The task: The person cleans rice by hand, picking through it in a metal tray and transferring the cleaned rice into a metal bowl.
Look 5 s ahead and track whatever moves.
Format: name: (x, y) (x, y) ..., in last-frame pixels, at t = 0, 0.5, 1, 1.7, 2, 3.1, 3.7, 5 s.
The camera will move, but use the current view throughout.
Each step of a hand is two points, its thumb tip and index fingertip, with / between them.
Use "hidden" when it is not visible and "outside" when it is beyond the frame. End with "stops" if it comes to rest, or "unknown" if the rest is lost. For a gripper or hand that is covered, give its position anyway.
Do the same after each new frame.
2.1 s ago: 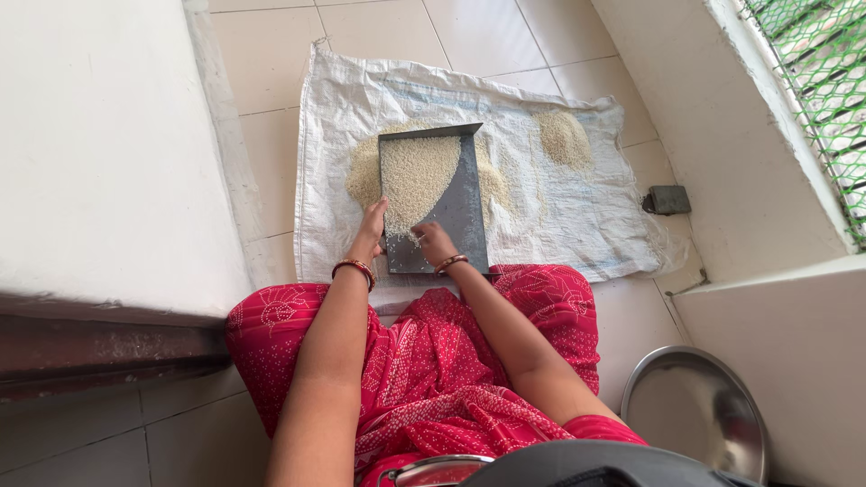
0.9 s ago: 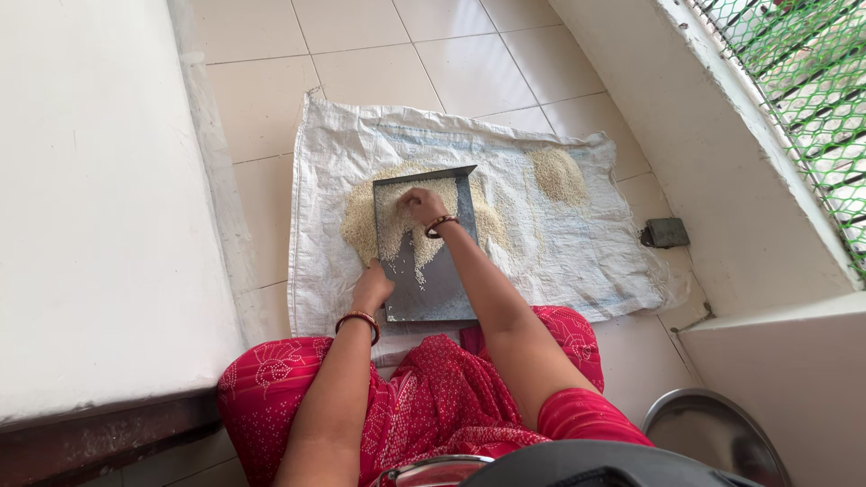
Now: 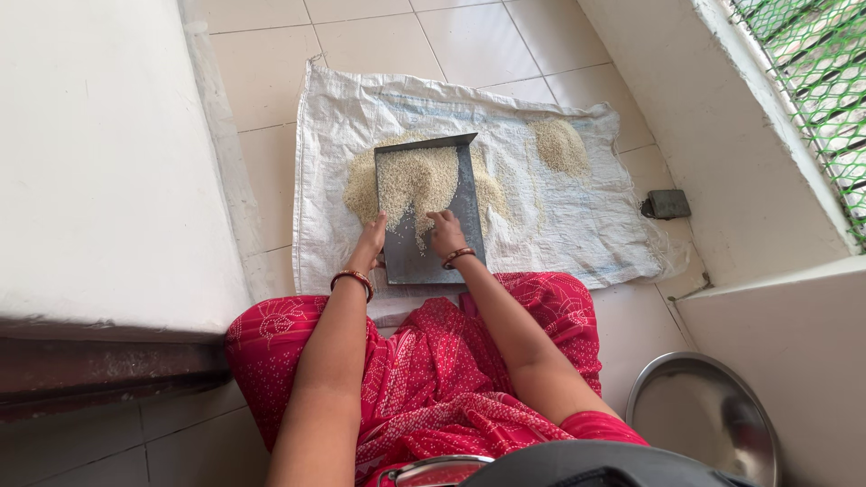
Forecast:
dark metal tray with rice: (429, 212) (428, 214) (426, 216) (426, 215) (425, 221) (461, 144) (393, 166) (426, 210)
round steel bowl: (702, 426) (702, 426) (702, 426) (702, 426) (702, 426) (713, 364) (451, 218) (421, 223)
left hand: (380, 210)/(381, 229) (383, 211)/(381, 227) (381, 210)/(377, 226) (392, 234)/(380, 235) (386, 245)/(382, 238) (404, 157)/(395, 162) (343, 190)/(341, 193) (365, 211)/(351, 206)
right hand: (437, 230)/(427, 213) (455, 249)/(445, 245) (441, 257)/(433, 253) (441, 259)/(434, 252) (543, 284)/(542, 273) (760, 434)/(759, 438) (482, 226)/(491, 221) (469, 235)/(476, 216)

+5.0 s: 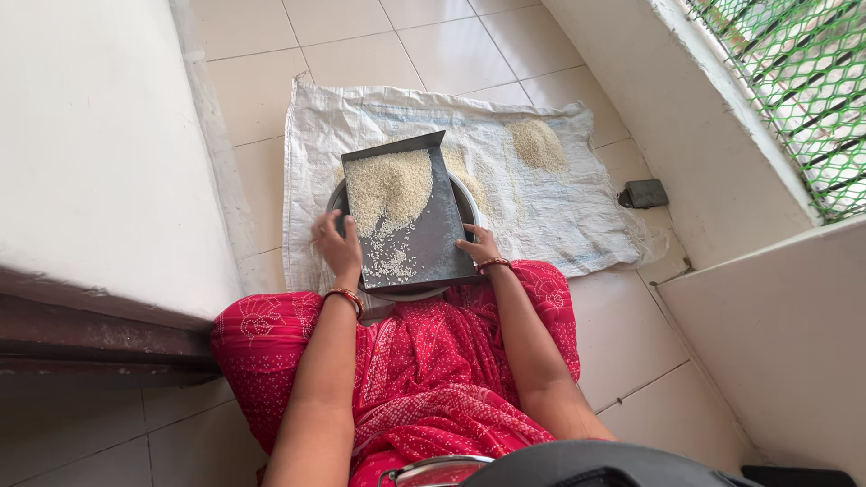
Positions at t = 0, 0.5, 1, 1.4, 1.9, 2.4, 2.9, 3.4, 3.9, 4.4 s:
dark metal tray with rice: (406, 216) (407, 208) (397, 216) (406, 221) (415, 225) (421, 228) (424, 236) (426, 227) (420, 225) (417, 211)
left hand: (349, 221)/(336, 216) (351, 214)/(346, 212) (351, 225)/(354, 208) outside outside outside unknown
right hand: (454, 241)/(461, 223) (459, 245)/(466, 228) (449, 267)/(452, 255) (441, 283)/(448, 277) (443, 282)/(451, 276) (442, 286)/(447, 279) (445, 293)/(452, 290) (443, 289)/(451, 285) (441, 261)/(434, 252) (435, 263)/(423, 259)

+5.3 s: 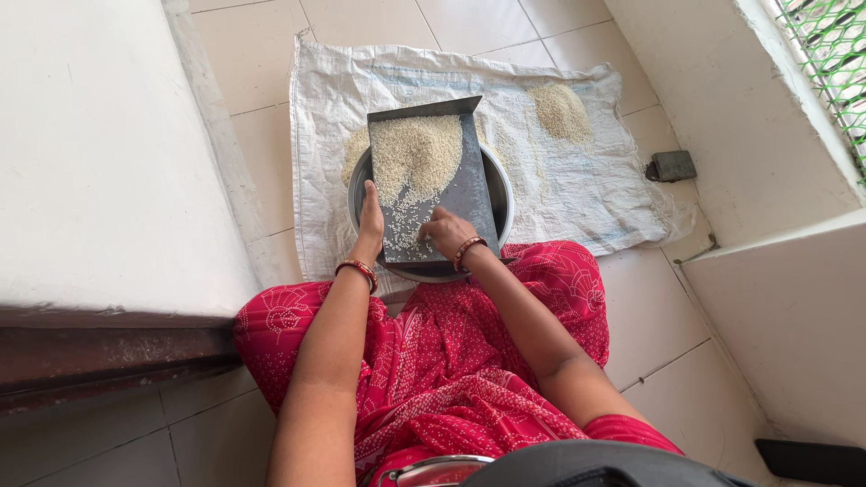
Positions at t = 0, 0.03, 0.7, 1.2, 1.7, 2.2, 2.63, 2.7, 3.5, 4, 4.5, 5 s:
right hand: (431, 235)/(419, 237) (433, 234)/(419, 235) (429, 239)/(427, 238) (420, 241)/(421, 236) (402, 240)/(399, 238) (411, 230)/(413, 228) (415, 209)/(419, 208) (382, 198)/(379, 187) (426, 240)/(419, 240) (430, 229)/(417, 222) (449, 208)/(438, 204) (438, 209)/(422, 195)

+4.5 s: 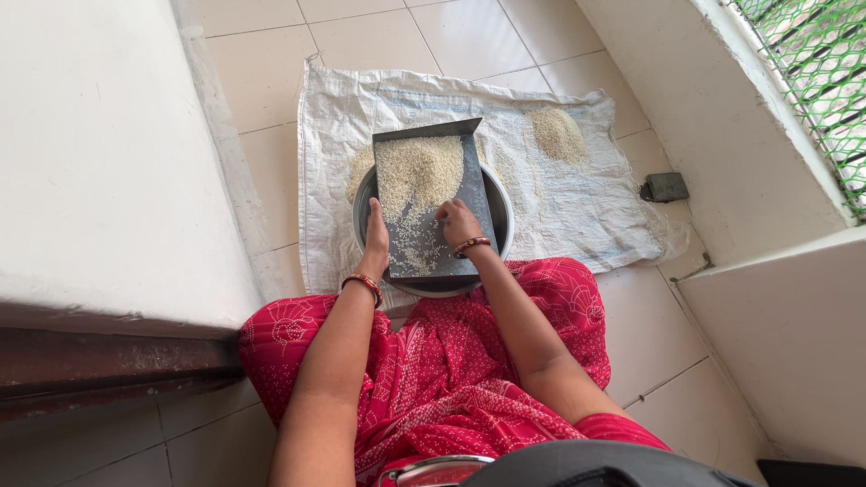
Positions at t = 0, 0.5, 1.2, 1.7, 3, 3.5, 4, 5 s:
right hand: (451, 221)/(440, 217) (440, 222)/(424, 208) (404, 257)/(398, 229) (432, 230)/(428, 230) (450, 278)/(460, 277) (439, 244)/(434, 242) (419, 236)/(418, 235) (381, 209)/(383, 206)

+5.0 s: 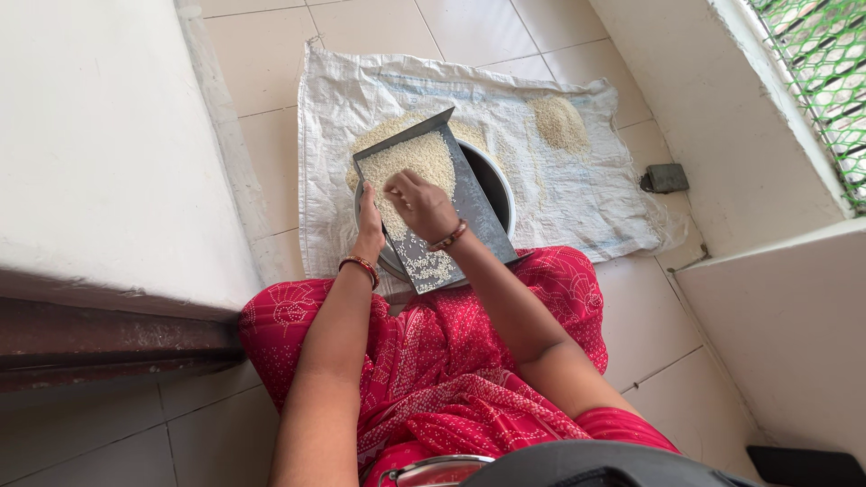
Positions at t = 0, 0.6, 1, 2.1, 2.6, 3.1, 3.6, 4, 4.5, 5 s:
left hand: (369, 185)/(369, 183) (388, 200)/(371, 182) (389, 200)/(372, 181) (366, 175)/(366, 174) (372, 175)/(361, 172) (375, 175)/(360, 171) (392, 184)/(362, 170) (393, 213)/(363, 163) (393, 214)/(363, 162) (398, 204)/(363, 165)
right hand: (386, 195)/(388, 192) (468, 245)/(461, 240) (461, 249)/(453, 232) (432, 254)/(423, 257) (456, 218)/(446, 216) (470, 217)/(459, 212) (468, 221)/(454, 209) (466, 230)/(445, 230) (466, 222)/(457, 212) (456, 232)/(452, 226)

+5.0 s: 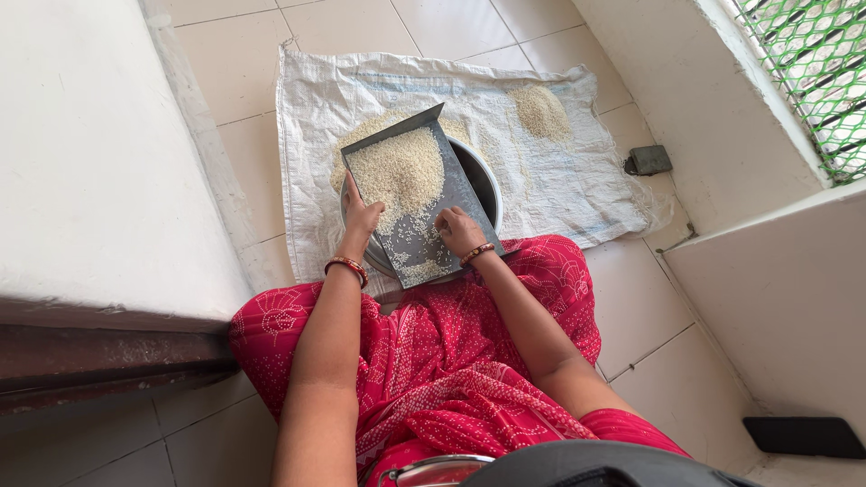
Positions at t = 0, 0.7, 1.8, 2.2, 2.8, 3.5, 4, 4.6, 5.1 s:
left hand: (382, 207)/(344, 169) (367, 193)/(344, 167) (365, 205)/(349, 183) stops
right hand: (443, 231)/(438, 225) (450, 231)/(436, 218) (439, 221)/(421, 213) (432, 217)/(422, 218) (433, 228)/(420, 230) (434, 230)/(430, 229) (429, 232)/(432, 230) (435, 222)/(440, 221) (364, 203)/(361, 188)

